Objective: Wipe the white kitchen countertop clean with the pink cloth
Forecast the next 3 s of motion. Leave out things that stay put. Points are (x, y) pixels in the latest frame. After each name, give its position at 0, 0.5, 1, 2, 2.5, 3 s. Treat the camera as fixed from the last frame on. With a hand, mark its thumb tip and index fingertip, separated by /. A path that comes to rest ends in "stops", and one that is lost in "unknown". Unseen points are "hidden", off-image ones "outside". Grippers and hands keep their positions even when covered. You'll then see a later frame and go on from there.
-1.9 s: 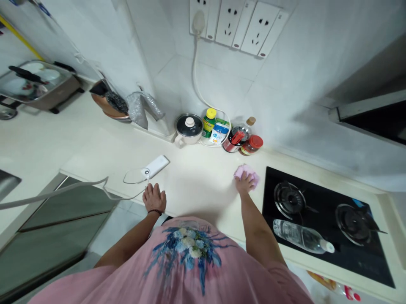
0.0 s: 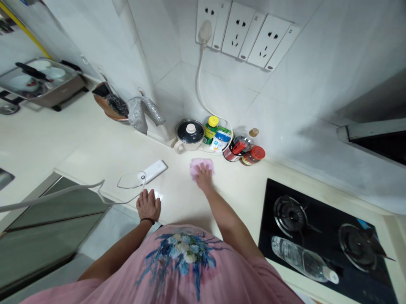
pink cloth: (202, 168) (247, 189) (194, 189) (191, 209) (250, 245) (200, 220)
right hand: (197, 176)/(197, 167) (242, 192)/(245, 186) (188, 200)/(188, 188) (184, 222)/(184, 208) (244, 250)/(251, 241) (194, 234)/(195, 219)

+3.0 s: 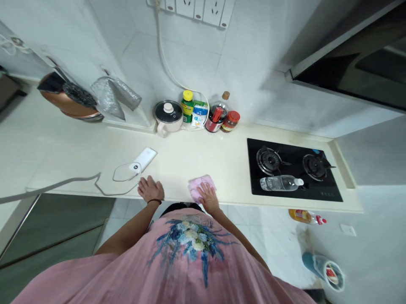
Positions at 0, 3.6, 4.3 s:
pink cloth: (202, 187) (195, 159) (242, 189)
left hand: (157, 183)/(149, 177) (157, 183)/(150, 177) (145, 184)/(147, 177)
right hand: (200, 199)/(197, 189) (185, 170)/(185, 163) (233, 192)/(237, 181)

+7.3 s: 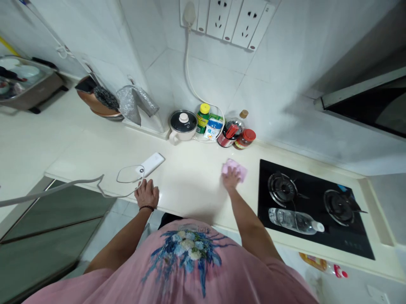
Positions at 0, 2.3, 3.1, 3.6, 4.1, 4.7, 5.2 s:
pink cloth: (234, 171) (251, 191) (249, 169) (256, 150) (250, 163) (250, 202) (197, 196)
right hand: (212, 178)/(217, 171) (243, 198)/(245, 190) (240, 175)/(241, 168) (245, 153)/(244, 152) (242, 171)/(242, 162) (240, 205)/(244, 196) (193, 209)/(193, 198)

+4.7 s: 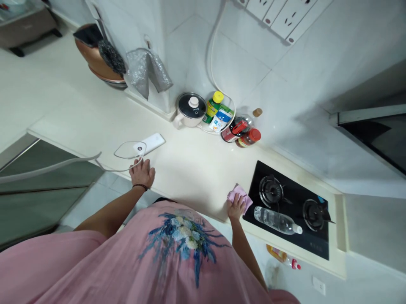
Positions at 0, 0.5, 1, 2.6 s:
pink cloth: (240, 198) (191, 184) (215, 197) (228, 166)
right hand: (230, 199)/(235, 191) (185, 196)/(186, 184) (205, 205)/(210, 195) (214, 171)/(217, 165)

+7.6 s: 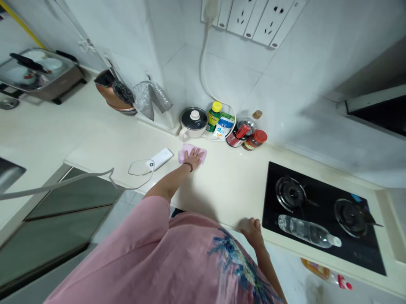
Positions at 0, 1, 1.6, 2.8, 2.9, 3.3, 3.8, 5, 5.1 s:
pink cloth: (192, 155) (200, 166) (201, 186) (220, 206) (217, 179) (192, 155) (187, 193) (220, 204) (218, 203)
left hand: (202, 164)/(202, 157) (206, 175)/(211, 169) (205, 200)/(212, 196) (222, 221)/(230, 222) (220, 191)/(227, 188) (200, 165)/(202, 159) (190, 208)/(198, 202) (214, 199)/(218, 194) (201, 185)/(202, 180)
right hand: (243, 229)/(248, 218) (243, 229)/(248, 219) (244, 230)/(248, 220) (243, 230)/(248, 219) (242, 230)/(249, 220) (243, 229)/(248, 219) (242, 228)/(248, 219) (244, 221)/(249, 215) (239, 216)/(244, 209)

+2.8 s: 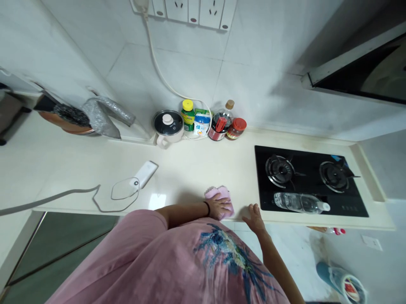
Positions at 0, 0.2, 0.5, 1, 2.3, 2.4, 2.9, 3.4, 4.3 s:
pink cloth: (219, 201) (209, 177) (177, 160) (183, 199) (217, 201) (215, 200) (233, 185) (205, 184) (199, 154)
left hand: (222, 217)/(230, 215) (214, 188)/(220, 183) (188, 168)/(189, 161) (189, 214)/(195, 205) (210, 198)/(213, 192) (193, 189)/(193, 183) (175, 198)/(165, 178) stops
right hand: (244, 218)/(247, 206) (244, 218)/(248, 206) (244, 217)/(247, 205) (243, 216)/(247, 205) (243, 209)/(247, 202) (237, 207)/(241, 198) (226, 192)/(226, 182) (203, 193)/(199, 183) (197, 160)/(195, 152)

